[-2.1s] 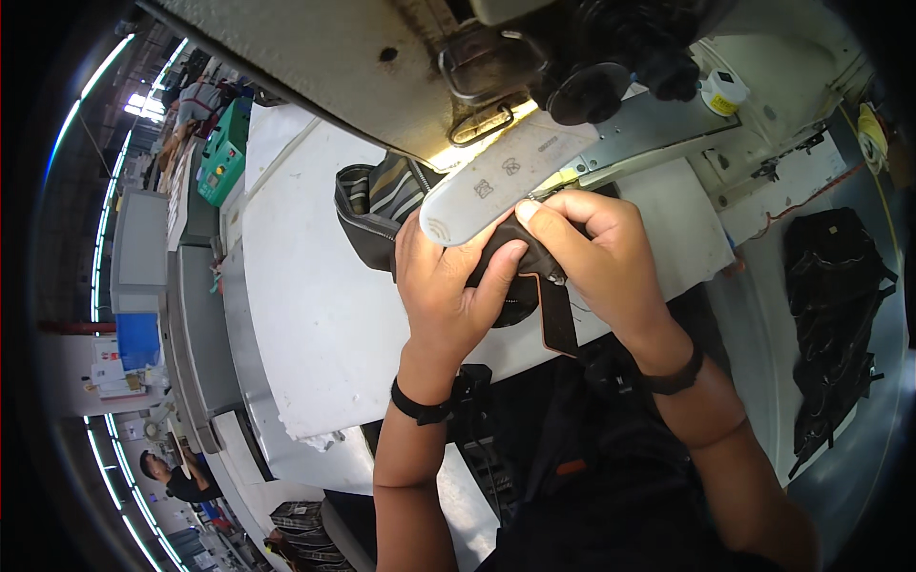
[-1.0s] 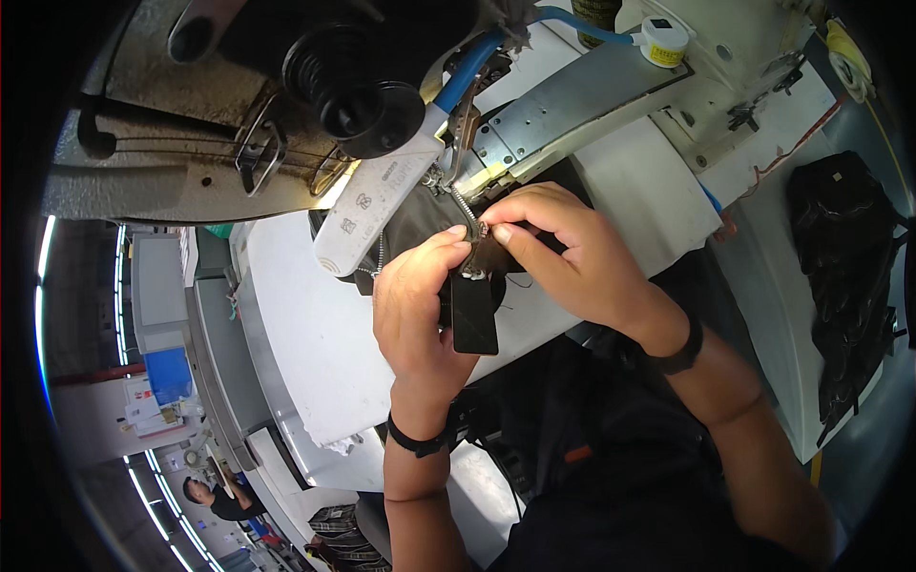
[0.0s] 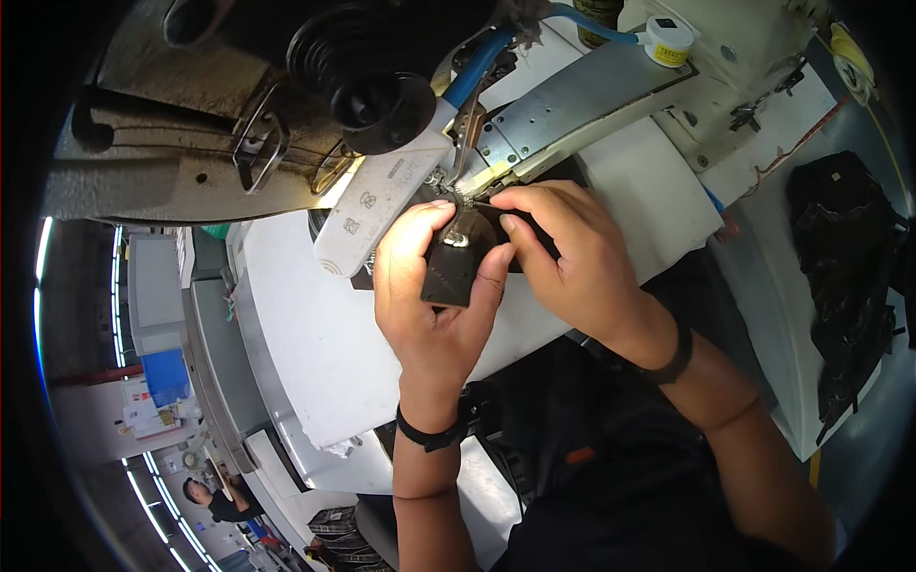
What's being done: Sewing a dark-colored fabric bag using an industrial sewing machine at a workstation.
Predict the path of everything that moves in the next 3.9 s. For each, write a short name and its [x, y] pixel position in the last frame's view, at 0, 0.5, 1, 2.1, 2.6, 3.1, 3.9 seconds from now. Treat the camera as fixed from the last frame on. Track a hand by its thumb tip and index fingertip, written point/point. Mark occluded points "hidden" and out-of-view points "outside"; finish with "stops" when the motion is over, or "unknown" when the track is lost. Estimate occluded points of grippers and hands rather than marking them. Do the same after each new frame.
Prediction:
dark fabric bag with zipper and plaid lining: [479, 236] [516, 247] [542, 217] [536, 203] [539, 203] [537, 218] [532, 209]
left hand: [498, 246]/[447, 213] [475, 225]/[434, 215] [483, 260]/[484, 224] [492, 218]/[489, 229] [450, 213]/[474, 228] [466, 253]/[455, 239] [471, 251]/[464, 229]
right hand: [513, 223]/[505, 201] [532, 210]/[544, 203] [508, 139]/[531, 140] [495, 126]/[506, 128] [498, 128]/[501, 127] [500, 131]/[506, 130] [502, 134]/[514, 131]

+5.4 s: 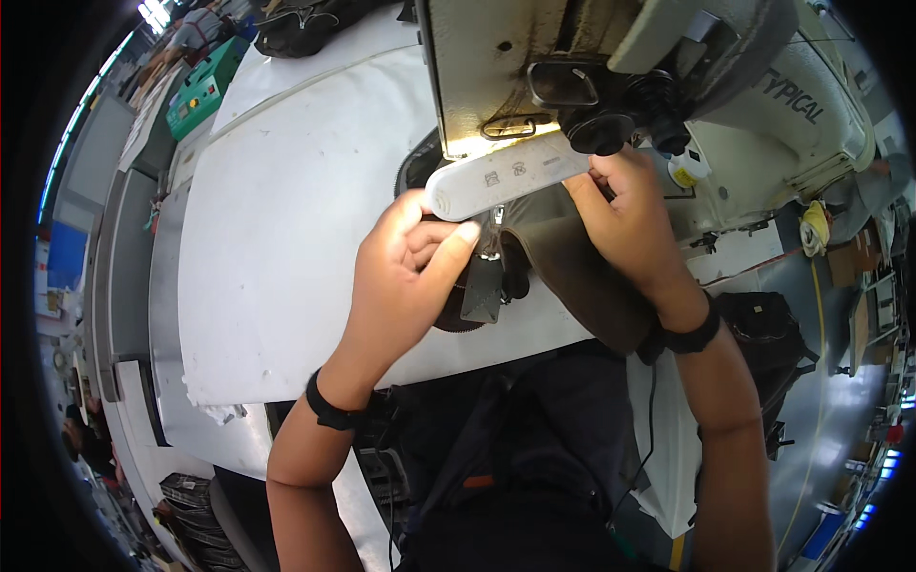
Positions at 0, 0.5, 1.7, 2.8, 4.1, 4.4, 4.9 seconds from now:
left hand: [472, 243]/[462, 194] [495, 223]/[485, 217] [483, 275]/[507, 237] [476, 229]/[473, 204] [497, 275]/[504, 216] [500, 278]/[498, 224] [495, 279]/[484, 245]
right hand: [564, 165]/[572, 177] [563, 170]/[571, 177] [570, 164]/[578, 174] [565, 169]/[570, 177] [562, 174]/[551, 193] [561, 193]/[552, 188] [575, 178]/[582, 185]

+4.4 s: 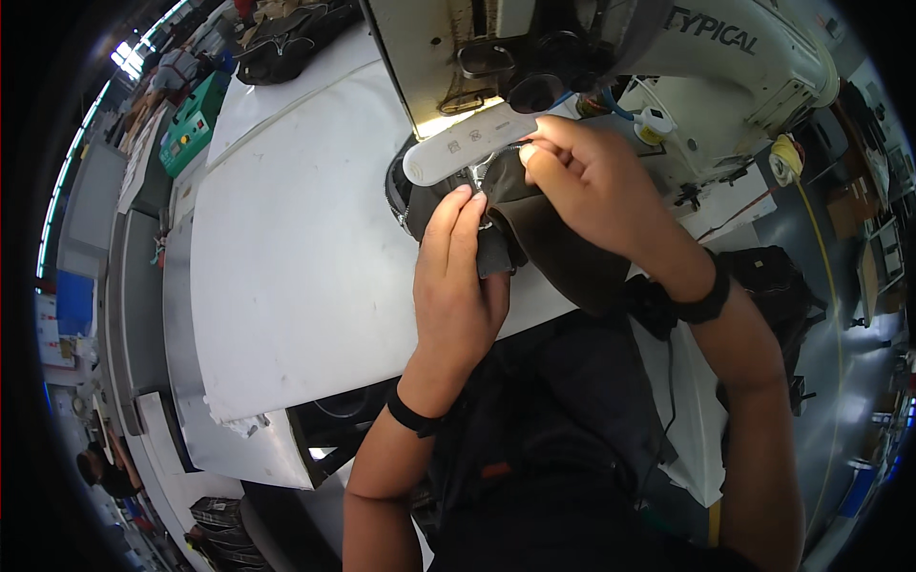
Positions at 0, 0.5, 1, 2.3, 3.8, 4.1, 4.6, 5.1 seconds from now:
dark fabric bag with zipper and plaid lining: [515, 214] [509, 210] [524, 212] [512, 200] [520, 218] [518, 218] [513, 204] [512, 194]
left hand: [491, 253]/[480, 201] [486, 255]/[471, 223] [487, 251]/[471, 226] [479, 186]/[462, 212] [472, 246]/[480, 212] [476, 243]/[477, 207] [464, 244]/[476, 202] [466, 239]/[477, 198]
right hand: [531, 164]/[524, 162] [545, 151]/[554, 157] [528, 152]/[536, 154] [527, 112]/[529, 118] [545, 135]/[553, 132] [540, 133]/[563, 141] [530, 121]/[531, 116] [531, 113]/[524, 103]

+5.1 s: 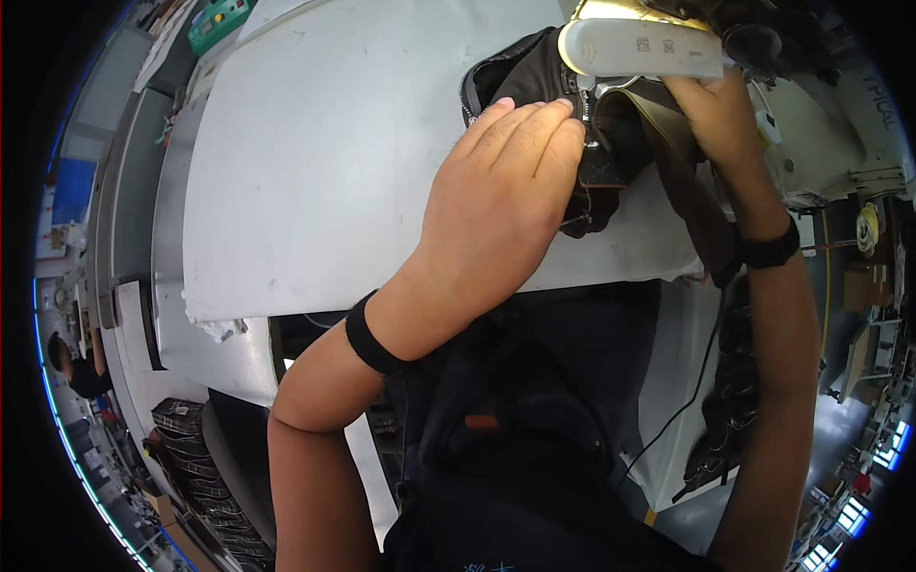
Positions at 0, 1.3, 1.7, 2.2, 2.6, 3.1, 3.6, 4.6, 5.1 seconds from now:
dark fabric bag with zipper and plaid lining: [608, 136] [598, 147] [601, 145] [604, 146] [604, 143] [599, 142] [610, 151] [601, 154] [597, 153]
left hand: [545, 168]/[580, 124] [541, 163]/[574, 127] [560, 149]/[575, 116] [549, 147]/[573, 112] [531, 153]/[571, 112] [550, 134]/[540, 100] [555, 105]/[543, 109] [536, 162]/[576, 125] [533, 169]/[581, 118]
right hand: [650, 61]/[638, 49] [653, 61]/[656, 48] [659, 68]/[644, 33] [658, 64]/[653, 57] [653, 70]/[651, 61] [655, 62]/[647, 58] [601, 177]/[652, 114] [642, 196]/[631, 127] [640, 181]/[634, 113]

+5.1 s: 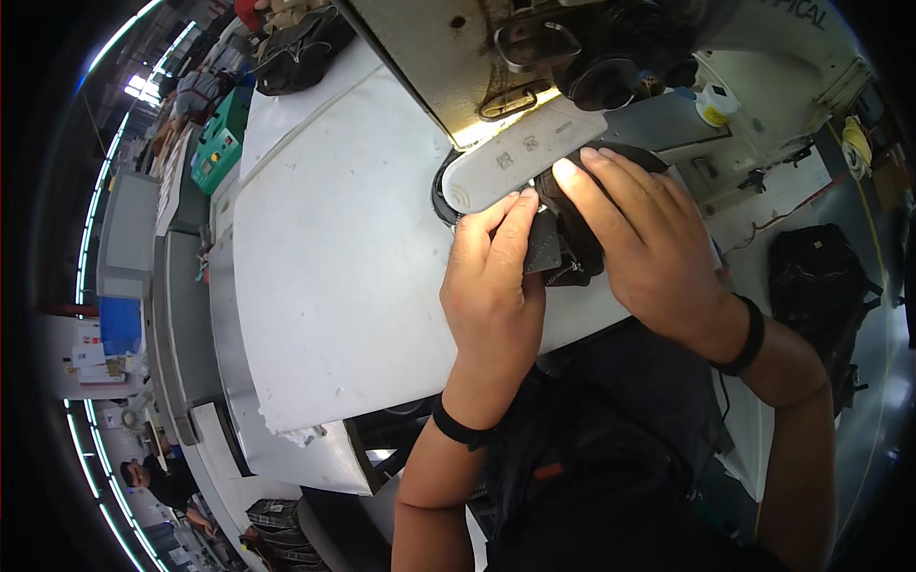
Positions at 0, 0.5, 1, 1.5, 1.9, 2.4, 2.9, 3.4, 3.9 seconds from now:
dark fabric bag with zipper and plaid lining: [561, 217] [565, 212] [566, 221] [563, 212] [560, 215] [564, 228] [555, 241] [547, 273] [550, 269]
left hand: [516, 248]/[534, 193] [508, 233]/[529, 190] [514, 226]/[512, 208] [515, 212]/[512, 196] [524, 209]/[512, 192] [501, 212]/[480, 212] [503, 194]/[484, 167] [485, 174]/[483, 164] [489, 173]/[488, 165]
right hand: [611, 224]/[576, 168] [609, 209]/[593, 153] [610, 207]/[591, 152] [613, 197]/[593, 147] [611, 186]/[591, 144] [575, 336]/[567, 285] [594, 317]/[587, 263] [531, 174]/[575, 221] [534, 158]/[585, 206]

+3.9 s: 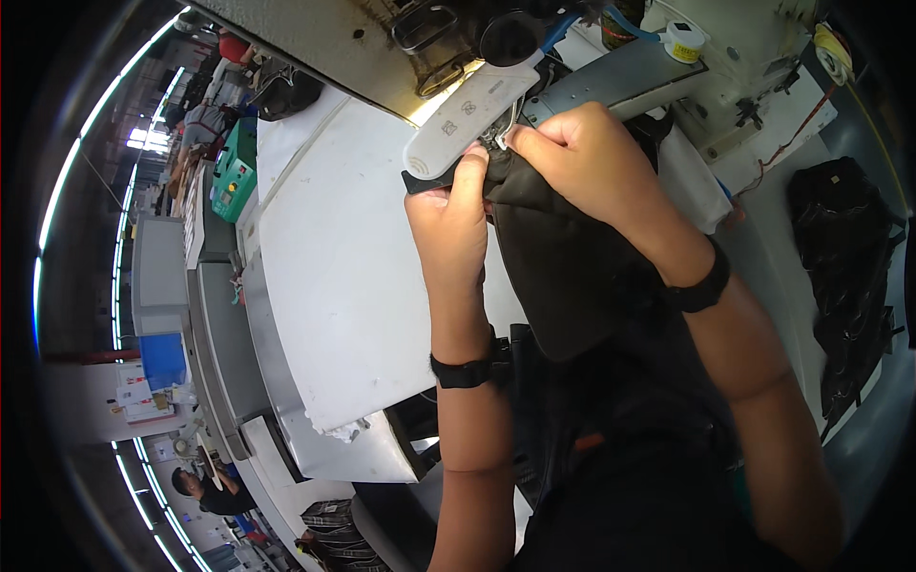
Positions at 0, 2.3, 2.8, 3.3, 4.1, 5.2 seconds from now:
dark fabric bag with zipper and plaid lining: [551, 232] [574, 217] [518, 232] [510, 234] [503, 222] [489, 219]
blue-handled thread snips: hidden [725, 193] [725, 193] [725, 193] [722, 177] [533, 268]
left hand: [476, 150]/[476, 144] [481, 158]/[465, 132] [401, 224]/[394, 212] [427, 284]/[412, 274] [475, 286]/[445, 284] [472, 284]/[444, 282]

